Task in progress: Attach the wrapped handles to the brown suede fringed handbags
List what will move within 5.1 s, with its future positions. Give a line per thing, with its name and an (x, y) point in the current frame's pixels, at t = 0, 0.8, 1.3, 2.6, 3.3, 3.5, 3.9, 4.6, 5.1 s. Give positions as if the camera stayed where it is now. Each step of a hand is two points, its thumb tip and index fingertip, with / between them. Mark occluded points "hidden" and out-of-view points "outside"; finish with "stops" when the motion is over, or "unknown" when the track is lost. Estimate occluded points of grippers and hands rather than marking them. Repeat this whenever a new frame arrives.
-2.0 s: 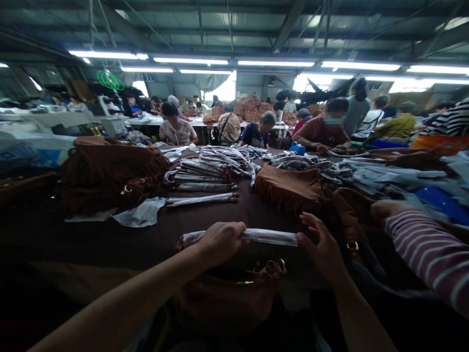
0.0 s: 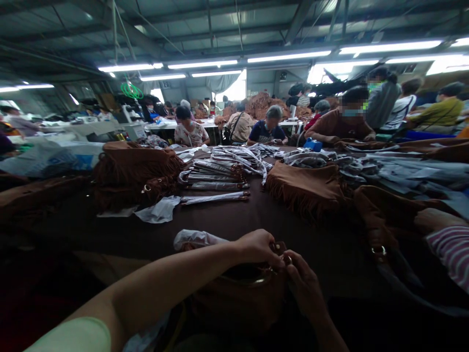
brown suede fringed handbag: (238, 296) (243, 298) (245, 301) (248, 308) (247, 319) (246, 319) (245, 319) (246, 311) (242, 311)
white-wrapped bag handle: (205, 239) (207, 248) (206, 250) (208, 257) (208, 262) (207, 259) (206, 258) (207, 255) (204, 253)
left hand: (287, 270)/(275, 260) (285, 287)/(278, 264) (285, 290)/(277, 265) (287, 299)/(282, 274) (285, 304)/(282, 279) unknown
right hand: (287, 264)/(283, 255) (286, 269)/(284, 254) (286, 267)/(283, 255) (290, 279)/(289, 282) (285, 285)/(283, 284) (284, 279)/(277, 271) (281, 276)/(272, 269) (274, 286)/(272, 270) (271, 281)/(268, 265)

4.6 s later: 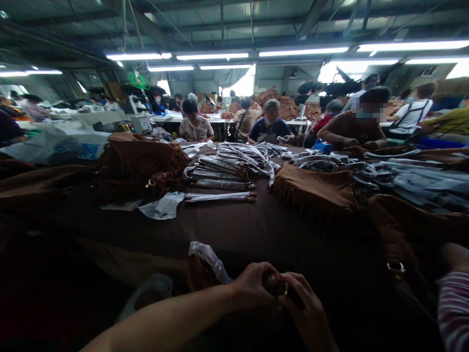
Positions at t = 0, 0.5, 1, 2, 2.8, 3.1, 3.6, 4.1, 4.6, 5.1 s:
brown suede fringed handbag: (251, 321) (247, 321) (246, 315) (237, 316) (239, 320) (243, 324) (244, 323) (240, 320) (229, 327) (228, 314)
white-wrapped bag handle: (211, 257) (209, 256) (204, 256) (198, 247) (196, 260) (199, 261) (201, 262) (195, 256) (183, 263) (196, 247)
left hand: (283, 312)/(278, 283) (280, 309)/(276, 278) (273, 278)/(271, 277) (258, 286)/(260, 279) (256, 281)/(251, 279) (255, 280)/(253, 281) (256, 275)/(253, 275) (258, 287)/(251, 288) (243, 289)/(234, 294) (250, 292)/(243, 291)
right hand: (281, 296)/(280, 279) (278, 291)/(276, 273) (276, 279)/(274, 266) (267, 283)/(266, 271) (261, 284)/(261, 270) (261, 286)/(261, 273) (257, 289)/(262, 273) (252, 285)/(256, 279) (251, 280)/(249, 290) (250, 285)/(250, 294)

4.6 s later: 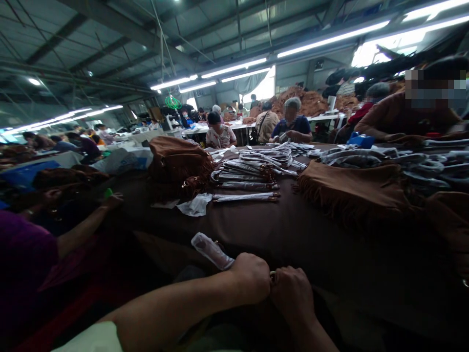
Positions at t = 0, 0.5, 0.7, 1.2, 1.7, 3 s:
brown suede fringed handbag: (256, 315) (256, 303) (258, 317) (256, 305) (258, 307) (258, 310)
white-wrapped bag handle: (214, 252) (224, 240) (222, 247) (228, 236) (226, 238) (224, 246)
left hand: (270, 282)/(261, 286) (277, 286)/(269, 284) (276, 285)/(269, 286) (283, 290)/(274, 287) (289, 288)/(282, 286) (286, 283)/(276, 283)
right hand: (277, 276)/(276, 286) (277, 280)/(277, 289) (278, 284)/(276, 292) (277, 286)/(277, 294) (277, 286)/(278, 292) (282, 290)/(280, 296)

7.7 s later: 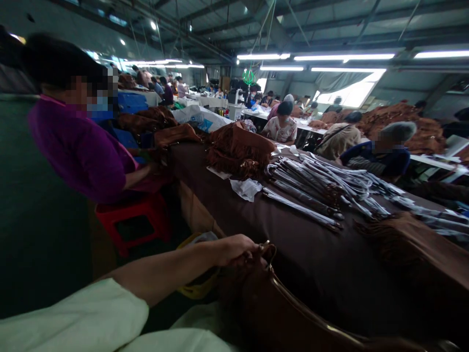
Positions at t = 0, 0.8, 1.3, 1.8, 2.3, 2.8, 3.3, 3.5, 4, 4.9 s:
brown suede fringed handbag: (282, 311) (300, 322) (296, 325) (294, 330) (297, 334) (294, 338) (292, 332) (292, 331) (293, 331) (291, 276)
left hand: (265, 246)/(261, 259) (310, 299)/(311, 267) (305, 307)/(305, 264) (304, 315)/(307, 275) (306, 321)/(308, 275) (308, 325)/(311, 280) (308, 319)/(306, 275) (305, 322)/(307, 276) (306, 302)/(313, 281) (298, 286)/(300, 271)

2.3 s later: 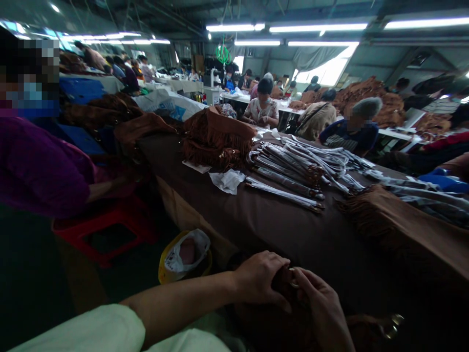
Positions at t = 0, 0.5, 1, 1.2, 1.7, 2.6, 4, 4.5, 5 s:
brown suede fringed handbag: (284, 326) (282, 330) (280, 325) (280, 324) (281, 325) (277, 267) (290, 319) (286, 327) (278, 317)
white-wrapped bag handle: (283, 194) (283, 194) (283, 194) (283, 194) (283, 194) (282, 195) (351, 282) (348, 307) (344, 305)
left hand: (293, 311)/(293, 263) (294, 316)/(296, 268) (295, 309)/(291, 263) (292, 312)/(292, 264) (292, 294)/(297, 270) (284, 277)/(286, 260) (291, 278)/(292, 266) (294, 283)/(296, 264) (284, 262)/(285, 261)
right hand: (295, 271)/(291, 271) (288, 287)/(288, 272) (292, 278)/(293, 268) (297, 277)/(294, 286) (297, 272)/(297, 285) (257, 189)/(256, 188) (300, 227)/(294, 222) (287, 257)/(299, 277) (285, 249)/(290, 267)

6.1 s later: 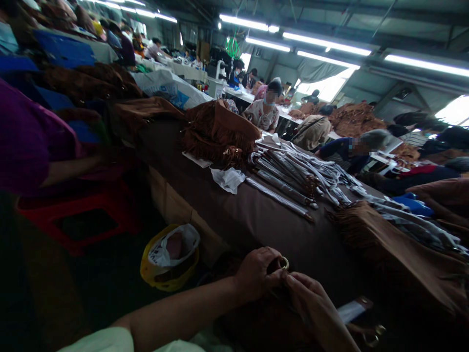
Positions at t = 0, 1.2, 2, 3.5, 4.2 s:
brown suede fringed handbag: (271, 325) (268, 323) (266, 327) (264, 337) (264, 335)
white-wrapped bag handle: (333, 316) (328, 313) (334, 311) (293, 342) (301, 343)
left hand: (285, 274)/(285, 265) (287, 288)/(282, 271) (283, 294)/(279, 281) (274, 312)/(270, 293) (282, 296)/(275, 286)
right hand: (285, 275)/(284, 286) (284, 275)/(287, 291) (285, 282)/(288, 298) (279, 287)/(287, 304) (287, 278)/(292, 296)

